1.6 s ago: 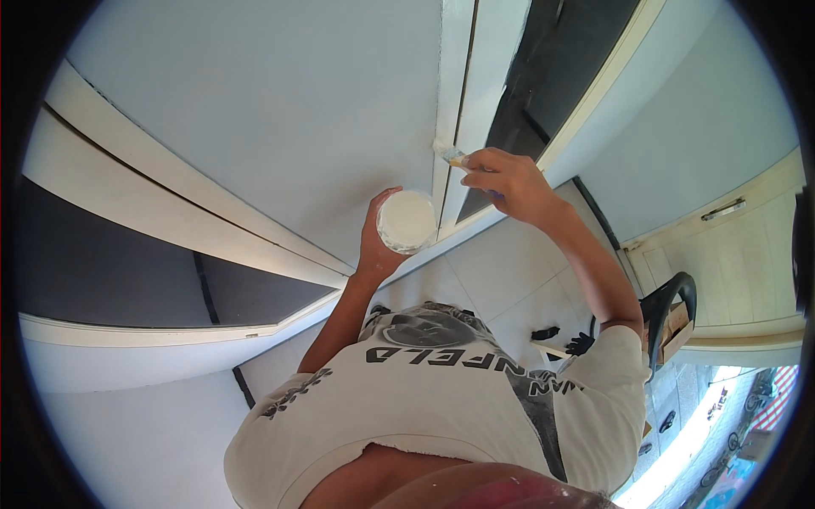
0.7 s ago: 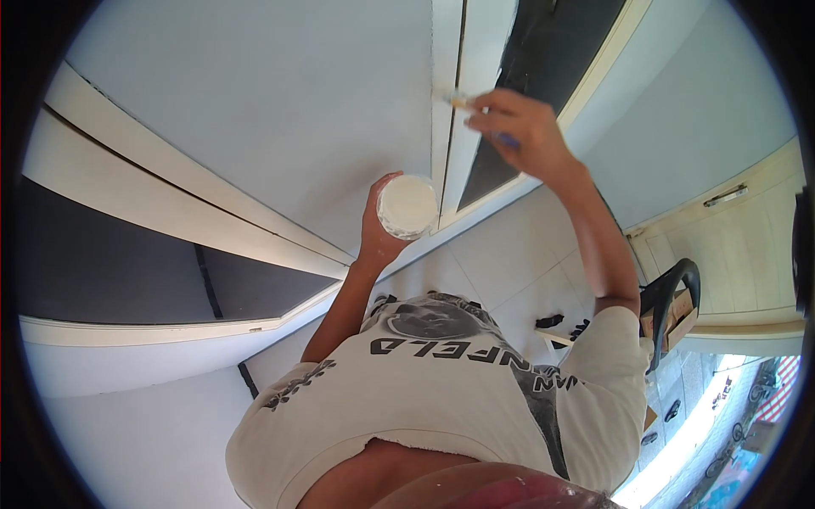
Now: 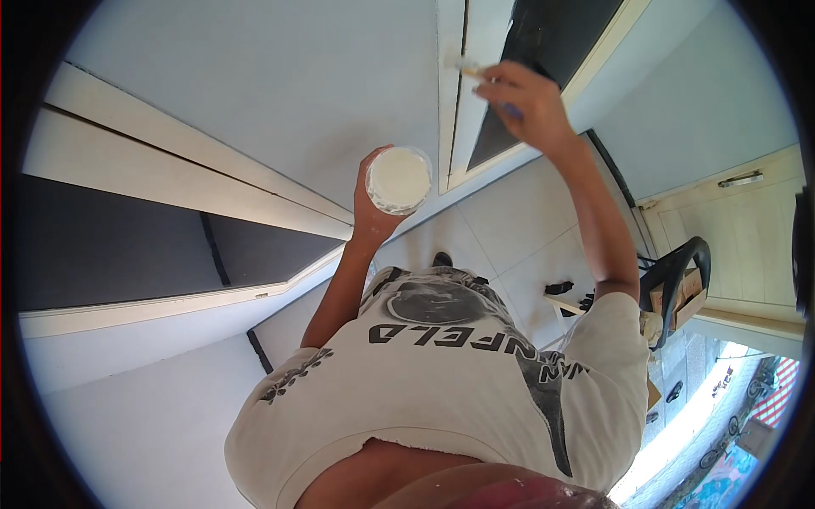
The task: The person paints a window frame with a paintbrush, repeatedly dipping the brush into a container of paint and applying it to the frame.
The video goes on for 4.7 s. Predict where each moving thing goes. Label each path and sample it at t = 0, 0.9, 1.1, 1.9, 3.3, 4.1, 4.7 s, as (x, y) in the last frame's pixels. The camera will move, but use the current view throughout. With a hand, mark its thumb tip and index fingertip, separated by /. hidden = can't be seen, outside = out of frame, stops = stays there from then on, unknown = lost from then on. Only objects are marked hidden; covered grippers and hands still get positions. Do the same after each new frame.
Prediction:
clear plastic cup of cream paint: (399, 179) (401, 181) (401, 181) (398, 179) (395, 177) (412, 165) (390, 143)
paintbrush with purple-tipped wooden handle: (484, 81) (501, 131) (511, 113) (402, 175) (419, 147) (445, 156) (448, 122)
left hand: (424, 201)/(389, 150) (424, 200)/(387, 156) (421, 202)/(386, 158) (413, 202)/(378, 157) (404, 198)/(374, 166) (421, 188)/(395, 153) (397, 163)/(382, 128)
right hand: (494, 106)/(479, 96) (508, 133)/(508, 129) (526, 117)/(524, 112) (400, 180)/(404, 169) (416, 144)/(423, 138) (441, 156)/(451, 155) (462, 123)/(455, 123)

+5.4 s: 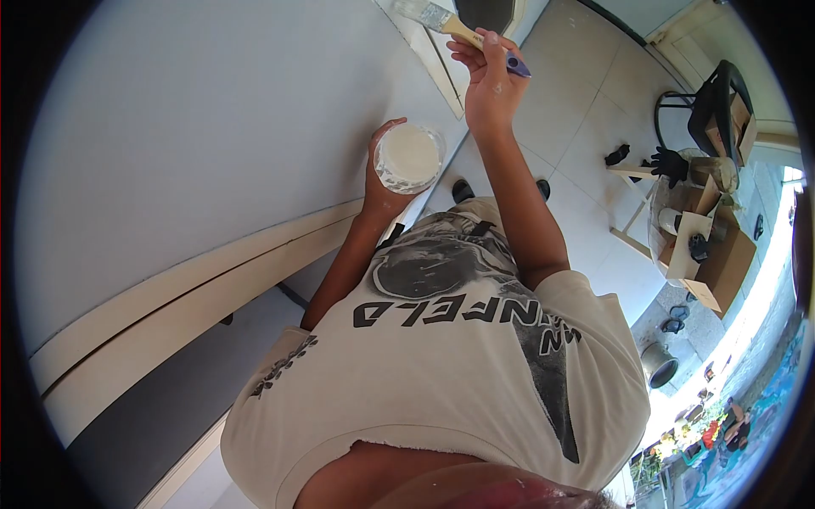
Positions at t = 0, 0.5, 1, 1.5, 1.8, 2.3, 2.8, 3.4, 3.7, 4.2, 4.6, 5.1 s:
paintbrush with purple-tipped wooden handle: (465, 34) (466, 39) (468, 47) (468, 61) (471, 60) (471, 39) (481, 19) (479, 19) (479, 74) (477, 78) (468, 38) (468, 10)
right hand: (486, 42)/(474, 40) (480, 39)/(472, 39) (482, 44)/(476, 46) (481, 54)/(476, 58) (484, 53)/(477, 53) (482, 42)/(476, 39) (491, 25)/(482, 19) (499, 23)/(488, 19) (483, 61)/(479, 65) (486, 69)/(481, 72) (488, 40)/(479, 40) (492, 12)/(481, 14)

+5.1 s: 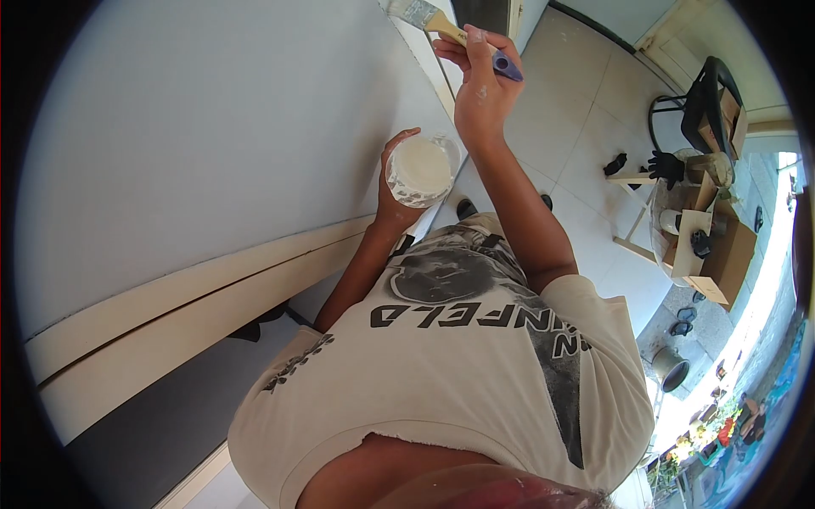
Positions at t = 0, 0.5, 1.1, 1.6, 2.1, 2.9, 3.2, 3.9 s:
paintbrush with purple-tipped wooden handle: (456, 36) (457, 16) (462, 6) (464, 43) (479, 81) (475, 68) outside (465, 33)
right hand: (475, 36)/(467, 39) (472, 18)/(463, 20) (467, 14)/(465, 12) (471, 36)/(468, 40) (483, 69)/(481, 75) (479, 58)/(477, 65) (490, 3)/(481, 7) (488, 37)/(480, 37)

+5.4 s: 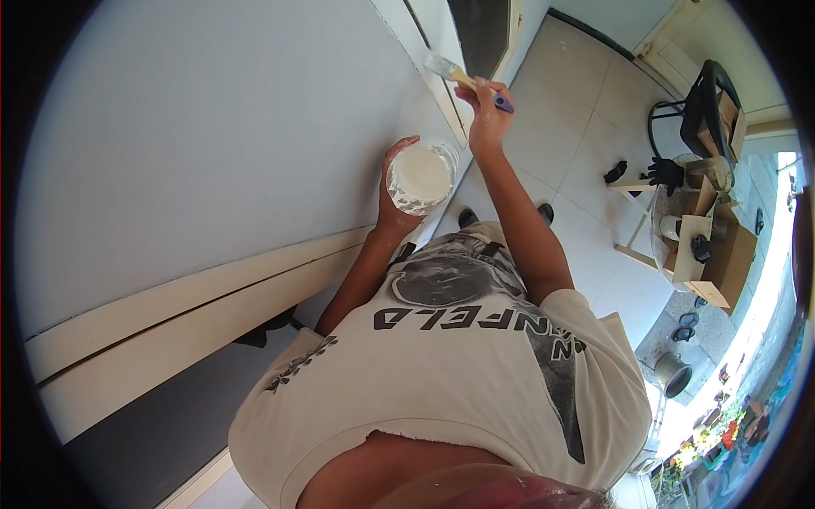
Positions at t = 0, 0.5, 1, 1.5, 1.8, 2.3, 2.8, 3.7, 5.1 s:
paintbrush with purple-tipped wooden handle: (469, 83) (465, 14) (469, 77) (468, 93) (464, 98) (472, 118) (467, 73) (447, 83) outside
left hand: (448, 195)/(412, 143) (448, 191)/(411, 142) (448, 192)/(409, 142) (446, 193)/(404, 143) (447, 196)/(410, 143) (445, 198)/(409, 147) (447, 198)/(410, 145) (461, 176)/(393, 143) (447, 169)/(372, 165)
right hand: (482, 81)/(477, 83) (477, 14)/(470, 17) (478, 68)/(474, 74) (480, 90)/(476, 93) (471, 93)/(469, 100) (479, 115)/(476, 118) (486, 75)/(478, 78) (451, 79)/(451, 81) outside

